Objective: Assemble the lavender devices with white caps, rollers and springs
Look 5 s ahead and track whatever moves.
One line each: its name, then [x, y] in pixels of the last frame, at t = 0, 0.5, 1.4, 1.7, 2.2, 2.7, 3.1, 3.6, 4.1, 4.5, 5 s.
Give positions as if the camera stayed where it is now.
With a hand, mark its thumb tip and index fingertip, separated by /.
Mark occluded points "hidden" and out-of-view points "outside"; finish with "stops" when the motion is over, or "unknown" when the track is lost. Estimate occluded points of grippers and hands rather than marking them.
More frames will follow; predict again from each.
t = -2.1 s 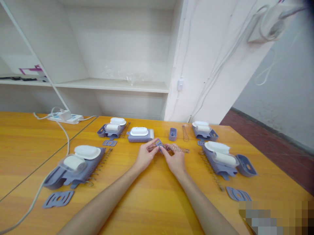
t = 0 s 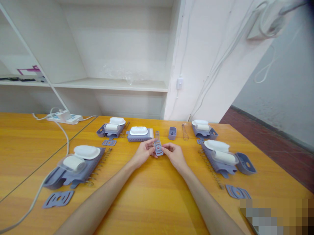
long metal spring: [158, 136] [164, 144] [160, 141] [156, 141] [157, 138] [157, 140] [157, 137] [161, 140] [163, 145] [164, 141] [172, 146]

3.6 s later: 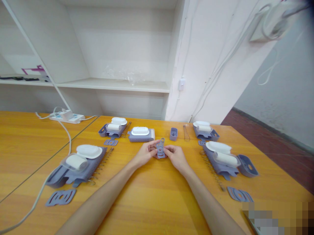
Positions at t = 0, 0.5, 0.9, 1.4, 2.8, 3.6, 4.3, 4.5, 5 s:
lavender slotted plate: [161, 151] [160, 151] [160, 148] [158, 144] [195, 132] [205, 138] [178, 130] [173, 132] [169, 133]
long metal spring: [162, 141] [164, 145] [166, 141] [174, 147] [182, 143] [191, 142] [173, 139] [170, 140] [168, 141]
lavender oval end cap: [174, 134] [174, 134] [174, 134] [174, 134] [174, 134] [172, 143] [165, 151] stops
left hand: [162, 150]/[162, 141] [161, 150]/[162, 141] [161, 148]/[161, 141] [162, 149]/[160, 138] [166, 149]/[170, 143] [170, 146]/[168, 144] [166, 158]/[163, 148] stops
right hand: [162, 148]/[161, 150] [162, 149]/[162, 152] [163, 150]/[163, 143] [163, 148]/[163, 144] [179, 141]/[178, 144] [182, 141]/[183, 139] [168, 145]/[169, 141] [166, 146]/[167, 143] [164, 148]/[166, 146]

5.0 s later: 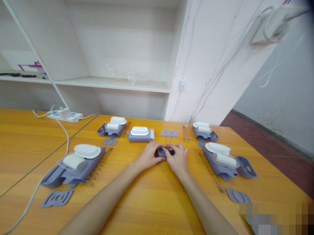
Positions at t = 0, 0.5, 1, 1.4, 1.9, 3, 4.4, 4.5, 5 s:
lavender slotted plate: [169, 133] [145, 126] [165, 114] [158, 130] [153, 144] [127, 112] [149, 135] [150, 137] hidden
long metal spring: [168, 141] [153, 135] [166, 128] [162, 137] hidden [134, 118] [141, 138] [142, 139] [147, 140]
lavender oval end cap: [164, 151] [163, 145] [168, 142] [165, 144] [161, 147] [140, 126] [130, 143] [130, 143] [140, 142]
lavender device body with white cap and roller: [141, 134] [141, 134] [143, 135] [165, 136] [166, 137] stops
left hand: [166, 158]/[164, 147] [163, 149]/[160, 138] [144, 136]/[139, 127] [155, 143]/[157, 135] [166, 150]/[160, 136] [146, 126]/[137, 119] [127, 149]/[140, 136] [128, 150]/[141, 135] [138, 146]/[150, 139]
right hand: [164, 148]/[165, 147] [163, 149]/[167, 141] [167, 146]/[171, 142] [164, 148]/[169, 142] [161, 154]/[163, 143] [166, 149]/[167, 141] [170, 148]/[174, 137] stops

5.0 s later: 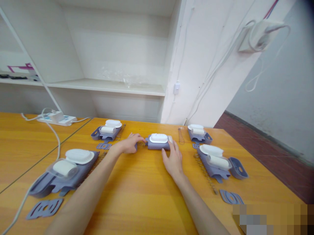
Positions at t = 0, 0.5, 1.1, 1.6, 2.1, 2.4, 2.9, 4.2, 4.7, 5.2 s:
lavender oval end cap: [135, 146] [137, 141] [140, 140] [141, 141] [138, 142] [139, 142] [141, 143] [152, 151] [158, 144] [160, 139]
lavender device body with white cap and roller: [159, 142] [159, 143] [159, 143] [157, 144] [156, 145] [156, 145] [155, 146] [156, 141] [157, 134] [160, 130]
left hand: [134, 150]/[146, 142] [139, 150]/[139, 133] [141, 147]/[144, 134] [145, 139]/[145, 134] [144, 137]/[143, 132] [143, 137]/[141, 132] [143, 135]/[143, 132] [159, 154]/[150, 141] [158, 146]/[156, 138] [158, 139]/[159, 132]
right hand: [165, 150]/[168, 141] [161, 151]/[171, 139] [163, 151]/[167, 139] [162, 151]/[167, 137] [162, 152]/[166, 137] [162, 152]/[165, 138] [161, 154]/[164, 140] [165, 150]/[168, 140] [165, 151]/[162, 146] [164, 150]/[162, 145]

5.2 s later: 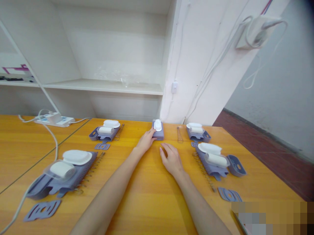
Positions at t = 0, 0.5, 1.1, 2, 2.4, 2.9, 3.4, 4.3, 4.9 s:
white oval cap: [210, 148] [210, 148] [210, 148] [210, 148] [204, 148] [185, 139] [168, 147] stops
white roller: [216, 160] [216, 160] [216, 160] [216, 160] [203, 155] [188, 150] [176, 146] [170, 154] [170, 153]
left hand: [156, 138]/[157, 131] [157, 137]/[158, 129] [156, 139]/[154, 129] [150, 157]/[150, 153] unknown
right hand: [162, 149]/[160, 145] [162, 149]/[160, 144] [163, 149]/[161, 143] [186, 138]/[195, 133] [195, 145]/[205, 142] [181, 142]/[187, 136] [163, 150]/[170, 142] [168, 154]/[164, 142] [166, 150]/[166, 141]

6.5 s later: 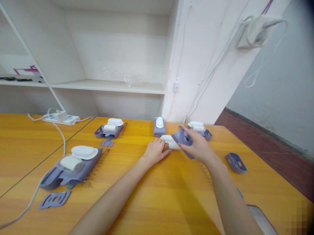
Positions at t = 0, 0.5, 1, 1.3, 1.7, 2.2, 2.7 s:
lavender device body with keyhole slots: [184, 140] [149, 153] [154, 152] [152, 148] [149, 144] stops
left hand: [171, 151]/[166, 146] [151, 164]/[154, 139] [150, 156]/[149, 139] [147, 152]/[146, 137] [149, 152]/[145, 135] [152, 152]/[151, 139] [151, 151]/[150, 139]
right hand: [182, 142]/[183, 127] [153, 160]/[148, 140] [171, 145]/[171, 141] [173, 145]/[174, 143] [169, 146]/[173, 145] [170, 146]/[177, 144] [171, 145]/[176, 144]

